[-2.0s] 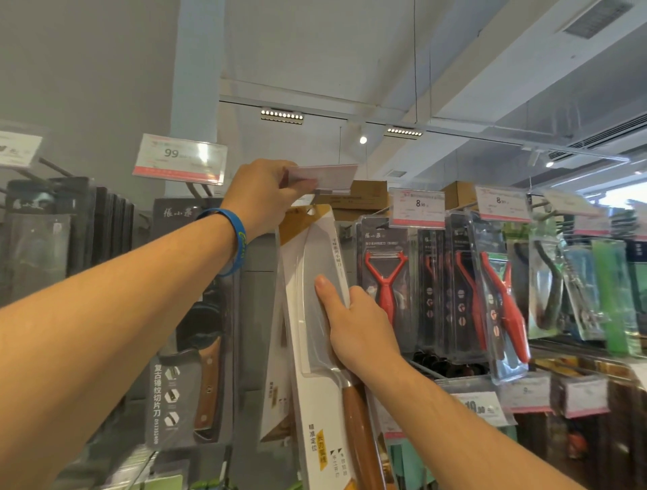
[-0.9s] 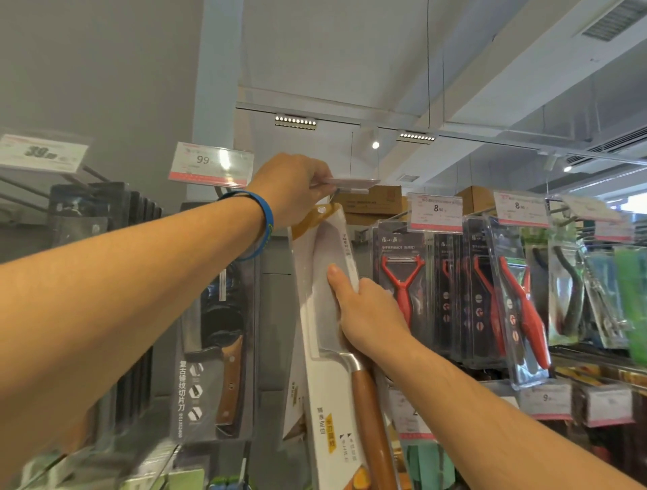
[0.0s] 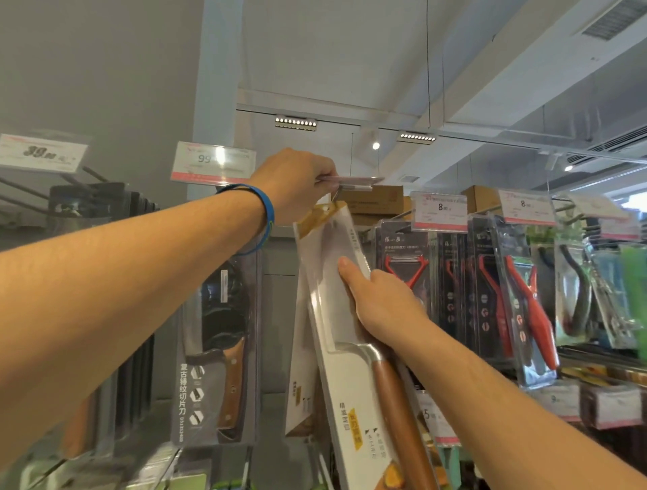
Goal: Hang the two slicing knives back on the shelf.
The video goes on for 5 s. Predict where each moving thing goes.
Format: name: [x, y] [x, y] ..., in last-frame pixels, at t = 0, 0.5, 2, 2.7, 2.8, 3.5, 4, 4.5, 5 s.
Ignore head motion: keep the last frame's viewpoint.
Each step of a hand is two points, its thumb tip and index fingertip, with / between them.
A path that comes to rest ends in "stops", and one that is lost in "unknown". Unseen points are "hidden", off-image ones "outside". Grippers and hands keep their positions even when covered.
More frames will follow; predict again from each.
wood-handled slicing knife in white and yellow pack: [359, 352] [375, 349] [335, 327] hidden hidden hidden hidden hidden hidden
white and pink price tag holder: [351, 182] [356, 178] [341, 204] stops
left hand: [336, 173]/[332, 178] [337, 165]/[330, 176] [331, 244]/[335, 217] outside unknown
right hand: [346, 254]/[349, 292] [359, 251]/[360, 294] [347, 294]/[361, 297] unknown

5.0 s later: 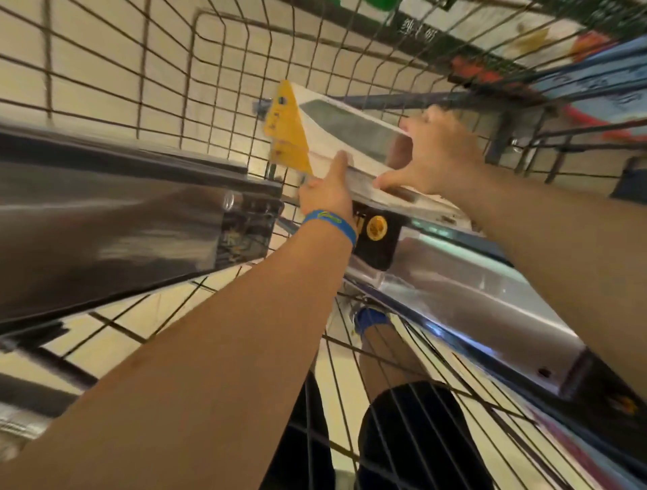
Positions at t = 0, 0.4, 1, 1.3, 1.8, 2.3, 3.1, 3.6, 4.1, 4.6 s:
wood-handled slicing knife in white and yellow pack: [364, 192] [360, 169] hidden hidden hidden hidden hidden hidden hidden hidden
wood-handled slicing knife in white and yellow pack: [369, 147] [369, 127] hidden hidden hidden hidden hidden hidden hidden hidden
left hand: [342, 154]/[333, 184] [353, 126]/[343, 145] unknown

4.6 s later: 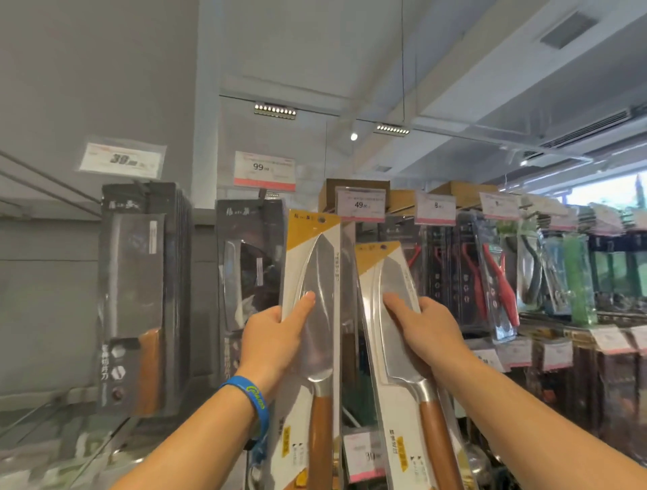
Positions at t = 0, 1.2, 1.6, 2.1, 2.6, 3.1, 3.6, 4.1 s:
wood-handled slicing knife in white and yellow pack: [306, 359] [361, 317] [365, 312] [347, 319] [347, 314] [344, 314] [350, 311] [354, 313]
wood-handled slicing knife in white and yellow pack: [404, 374] [423, 288] [418, 287] [417, 285] [412, 287] [406, 295] [417, 295] [418, 297]
left hand: [309, 292]/[288, 334] [347, 270]/[329, 306] [347, 265]/[334, 298] [335, 272]/[322, 307] [339, 266]/[324, 300] [340, 259]/[326, 294] [344, 260]/[333, 292] [342, 262]/[327, 297]
right hand: [389, 290]/[394, 309] [407, 222]/[416, 234] [407, 219]/[413, 231] [410, 215]/[412, 224] [405, 218]/[407, 228] [397, 224]/[401, 241] [409, 224]/[411, 240] [413, 224]/[413, 239]

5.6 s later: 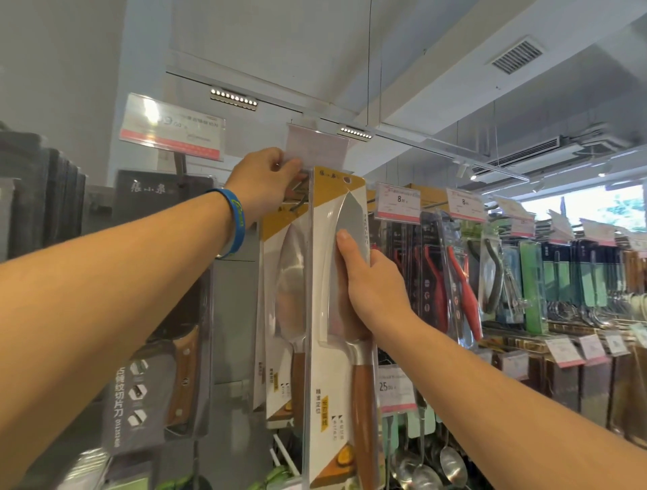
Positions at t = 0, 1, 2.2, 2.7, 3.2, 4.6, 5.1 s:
wood-handled slicing knife in white and yellow pack: [342, 333] [313, 342] [315, 346] [310, 345] [301, 343] [257, 306] hidden
white and pink price tag holder: [316, 149] [314, 153] [314, 153] [318, 153] [316, 155] [290, 201] hidden
left hand: [300, 156]/[298, 169] [302, 160]/[297, 174] [301, 161]/[293, 176] [304, 160]/[296, 172] [303, 162]/[298, 172] [302, 342]/[319, 360] unknown
right hand: [345, 231]/[340, 253] [309, 249]/[311, 268] [306, 247]/[310, 274] [298, 249]/[304, 276] [297, 246]/[297, 281] [337, 359]/[333, 364] unknown

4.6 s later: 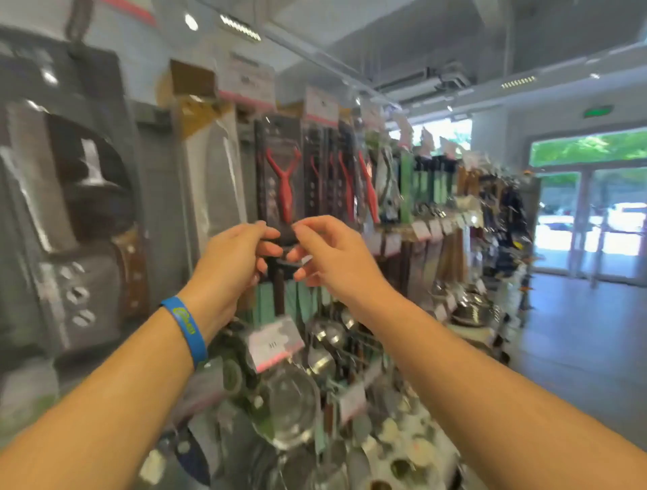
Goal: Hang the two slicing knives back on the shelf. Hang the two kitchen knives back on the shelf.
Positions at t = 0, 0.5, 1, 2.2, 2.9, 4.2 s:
left hand: [261, 221]/[278, 233] outside unknown
right hand: [296, 226]/[292, 232] outside unknown

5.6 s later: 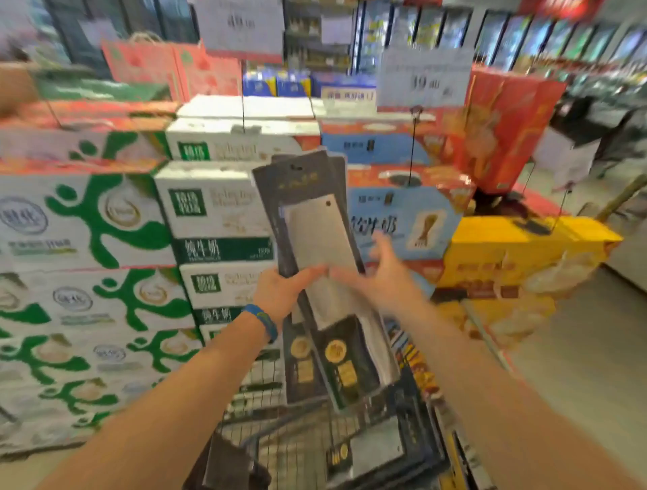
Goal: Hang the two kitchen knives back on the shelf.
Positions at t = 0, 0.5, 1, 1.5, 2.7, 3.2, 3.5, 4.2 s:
steel cleaver in black pack: [298, 303] [308, 259] [437, 274] hidden hidden hidden hidden hidden
steel cleaver in black pack: [326, 283] [394, 240] [561, 287] hidden hidden hidden hidden hidden
left hand: [327, 265]/[318, 279] [314, 245]/[309, 238] [431, 245]/[424, 249] unknown
right hand: [333, 263]/[360, 234] [390, 246]/[399, 247] [590, 270]/[561, 284] unknown

